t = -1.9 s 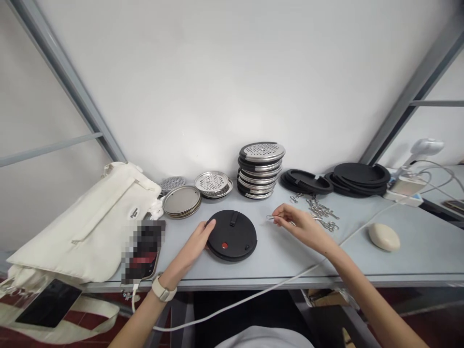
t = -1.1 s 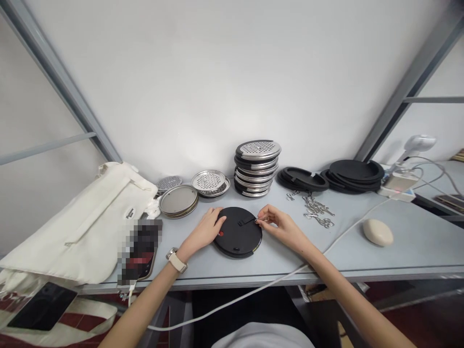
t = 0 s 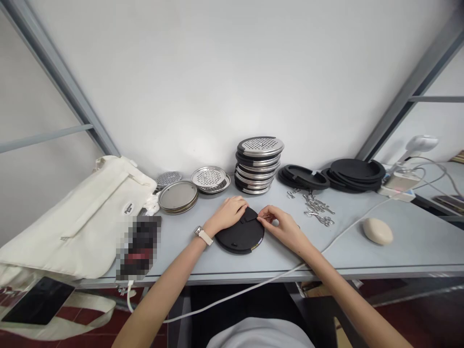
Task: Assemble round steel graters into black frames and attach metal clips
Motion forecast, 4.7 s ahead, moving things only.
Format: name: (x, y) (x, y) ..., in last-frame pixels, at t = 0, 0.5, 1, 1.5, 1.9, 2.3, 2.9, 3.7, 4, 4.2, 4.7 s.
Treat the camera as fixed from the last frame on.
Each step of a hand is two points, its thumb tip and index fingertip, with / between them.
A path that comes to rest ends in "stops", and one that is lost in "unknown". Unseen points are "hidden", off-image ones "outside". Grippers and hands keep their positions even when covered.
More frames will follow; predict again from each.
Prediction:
left hand: (247, 207)/(251, 209) (248, 208)/(250, 213) (258, 214)/(259, 215) (255, 212)/(257, 214) (258, 223)/(260, 212) (258, 222)/(263, 217) (259, 221)/(261, 219) (258, 221)/(264, 215) (258, 222)/(263, 214) (259, 221)/(262, 214) (258, 222)/(264, 206)

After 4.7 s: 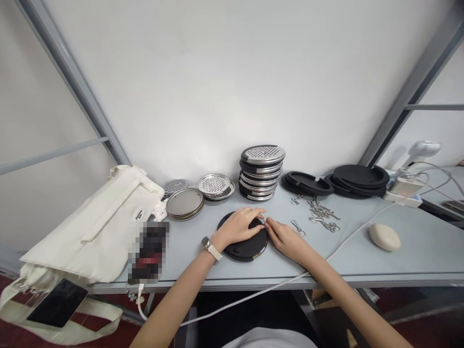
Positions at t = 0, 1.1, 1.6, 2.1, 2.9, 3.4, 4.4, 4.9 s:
left hand: (264, 227)/(269, 212) (264, 227)/(271, 212) (263, 227)/(271, 212) (263, 227)/(270, 213) (264, 226)/(268, 223) stops
right hand: (267, 226)/(267, 233) (267, 226)/(266, 231) (267, 226)/(267, 232) (267, 224)/(269, 231) (267, 225)/(268, 232) (284, 212)/(284, 213) (310, 187)/(306, 182) (311, 191)/(309, 185)

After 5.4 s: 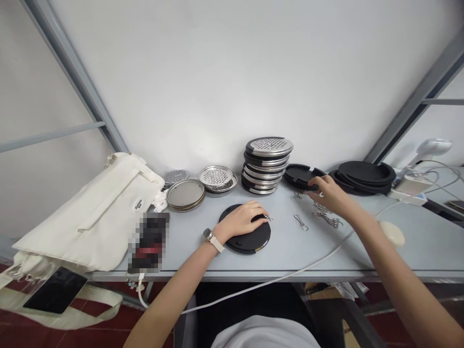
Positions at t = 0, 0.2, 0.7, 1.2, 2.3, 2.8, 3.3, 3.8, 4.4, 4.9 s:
right hand: (306, 193)/(307, 187) (279, 210)/(280, 214) (270, 218)/(272, 227) (270, 219)/(273, 229) (269, 220)/(271, 229) (270, 219)/(271, 227) (270, 219)/(272, 228) (269, 221)/(272, 230) (271, 218)/(273, 227) (267, 218)/(266, 222)

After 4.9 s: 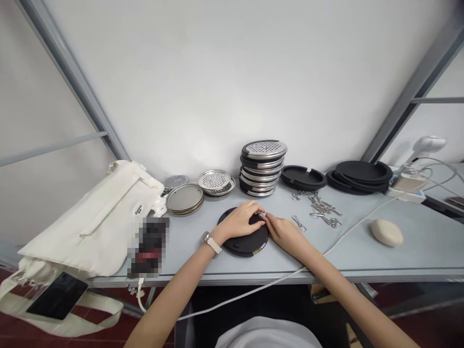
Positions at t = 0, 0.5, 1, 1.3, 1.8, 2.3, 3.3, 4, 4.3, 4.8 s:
small metal clip: (263, 215) (265, 220) (265, 220) (265, 219) (315, 205) (334, 210) hidden hidden hidden hidden
right hand: (265, 220)/(265, 224) (267, 222)/(263, 226) (267, 223)/(263, 228) (267, 223)/(266, 230) (311, 207)/(315, 214) (335, 206)/(340, 207) unknown

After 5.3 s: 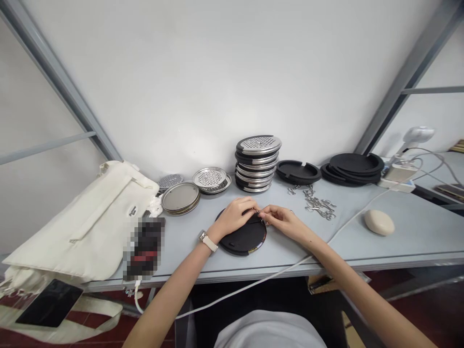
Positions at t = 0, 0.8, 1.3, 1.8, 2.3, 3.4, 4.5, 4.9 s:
round black grater assembly: (241, 231) (241, 231) (241, 228) (234, 223) (235, 222) hidden (237, 225) (237, 226)
left hand: (256, 211)/(260, 215) (261, 221)/(260, 216) (261, 219)/(261, 214) (253, 213)/(253, 209) (254, 212)/(258, 208) unknown

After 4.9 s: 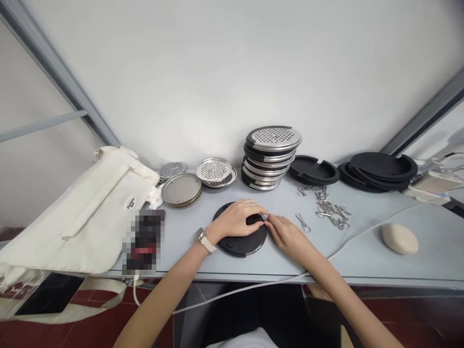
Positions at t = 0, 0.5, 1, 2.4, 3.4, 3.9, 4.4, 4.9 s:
right hand: (267, 223)/(264, 226) (268, 224)/(266, 228) (268, 224)/(269, 232) stops

